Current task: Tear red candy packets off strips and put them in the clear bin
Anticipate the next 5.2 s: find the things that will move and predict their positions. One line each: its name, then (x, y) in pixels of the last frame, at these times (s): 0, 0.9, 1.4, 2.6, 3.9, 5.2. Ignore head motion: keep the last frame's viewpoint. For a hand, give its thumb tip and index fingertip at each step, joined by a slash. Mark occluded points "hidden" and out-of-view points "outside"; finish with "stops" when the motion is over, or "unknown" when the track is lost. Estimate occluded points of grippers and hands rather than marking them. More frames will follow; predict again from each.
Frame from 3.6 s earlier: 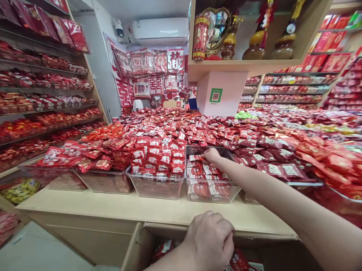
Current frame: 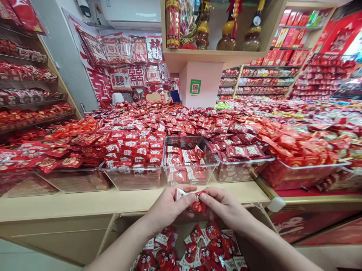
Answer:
red and white candy packet: (196, 202) (198, 194) (198, 195) (185, 151) (186, 156) (184, 156)
left hand: (196, 197)/(198, 191) (197, 196)/(198, 193) (194, 192)/(196, 189) (194, 199)/(194, 198) (189, 191)/(192, 189) (193, 196)/(196, 194)
right hand: (200, 199)/(201, 208) (204, 186)/(205, 199) (199, 204)/(194, 198) (187, 155)/(188, 150) (192, 154)/(190, 155) (188, 161)/(187, 159)

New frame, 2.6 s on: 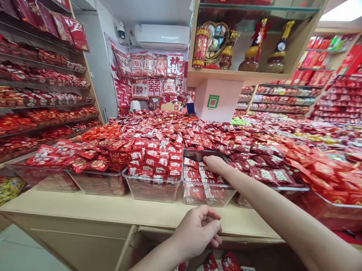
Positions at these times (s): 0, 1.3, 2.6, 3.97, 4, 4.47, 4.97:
red and white candy packet: (208, 221) (214, 219) (218, 224) stops
left hand: (221, 222)/(220, 220) (216, 211)/(218, 209) (220, 219)/(222, 215) stops
right hand: (205, 168)/(206, 163) (212, 168)/(209, 169) (206, 176)/(205, 172) (191, 173)/(191, 168) (191, 172)/(191, 168) (191, 166)/(188, 167) (187, 176)/(186, 166)

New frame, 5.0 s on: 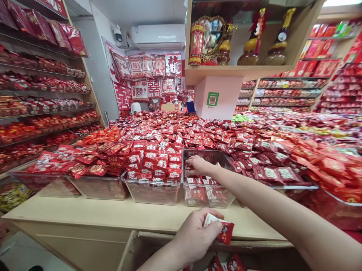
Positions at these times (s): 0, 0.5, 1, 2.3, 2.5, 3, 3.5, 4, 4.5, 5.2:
red and white candy packet: (220, 228) (220, 228) (221, 229) (218, 221) (217, 218) (223, 226) (224, 164) hidden hidden hidden
left hand: (221, 223)/(222, 218) (222, 223)/(223, 219) (222, 225)/(224, 221) (215, 210)/(219, 210) (207, 201)/(216, 204) (215, 209)/(223, 210) (213, 206)/(220, 212) (218, 214)/(224, 222) (221, 219)/(229, 228) (224, 225)/(229, 231)
right hand: (188, 177)/(187, 166) (193, 185)/(186, 161) (191, 169)/(189, 158) (195, 156)/(195, 157) (213, 192)/(212, 192) (229, 216)/(232, 224) (231, 160)/(228, 159) (212, 160)/(211, 160) (210, 160)/(208, 161) (195, 166)/(193, 163)

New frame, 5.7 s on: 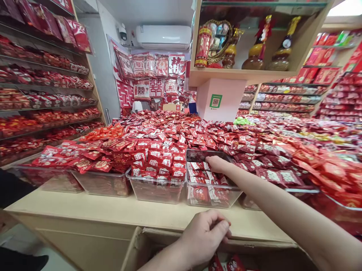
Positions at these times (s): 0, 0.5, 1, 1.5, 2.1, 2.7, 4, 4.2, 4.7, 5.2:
left hand: (228, 222)/(232, 227) (218, 177)/(218, 177) (205, 164)/(203, 161) (203, 165)/(202, 162) (202, 166)/(200, 163) (200, 164)/(197, 160) (201, 164)/(199, 160) stops
right hand: (212, 167)/(208, 163) (209, 162)/(207, 162) (211, 162)/(208, 161) (210, 163)/(208, 161) (210, 165)/(209, 159) (212, 162)/(208, 161) (208, 164)/(204, 157) (208, 161)/(204, 157) (208, 161)/(205, 157) (209, 162)/(207, 162)

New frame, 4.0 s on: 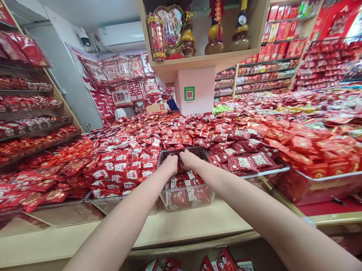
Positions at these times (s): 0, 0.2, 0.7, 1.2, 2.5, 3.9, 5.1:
left hand: (178, 166)/(177, 162) (178, 165)/(177, 161) (179, 164)/(177, 159) (179, 164)/(178, 160) (179, 182)/(179, 174) (178, 171)/(178, 167) (185, 172)/(185, 169)
right hand: (185, 165)/(181, 158) (184, 162)/(181, 158) (185, 161)/(182, 158) (186, 163)/(186, 162) (189, 177)/(188, 172) (185, 159)/(184, 156) (183, 157)/(185, 156)

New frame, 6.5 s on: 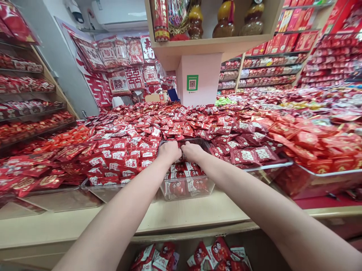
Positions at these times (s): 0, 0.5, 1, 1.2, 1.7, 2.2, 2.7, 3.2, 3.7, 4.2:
red and white candy packet: hidden (176, 134) (176, 135) (174, 134) (176, 136) (183, 131) (128, 221) (144, 218) (150, 218) (153, 217)
red and white candy packet: hidden hidden hidden hidden hidden (186, 140) (143, 226) hidden hidden hidden
left hand: (179, 148)/(175, 147) (176, 138)/(174, 137) (176, 137)/(176, 136) (175, 135)/(175, 134) (177, 138)/(180, 134) (175, 135)/(187, 126) (130, 218)/(136, 200) (149, 219)/(157, 214) (153, 220)/(161, 217) (155, 221)/(163, 217)
right hand: (186, 155)/(183, 150) (178, 158)/(173, 157) (173, 159)/(171, 157) (171, 160)/(167, 154) (184, 136)/(182, 140) (184, 143)/(185, 141) (137, 223)/(142, 215) (174, 166)/(172, 160) (168, 167)/(168, 161) (168, 161)/(168, 159)

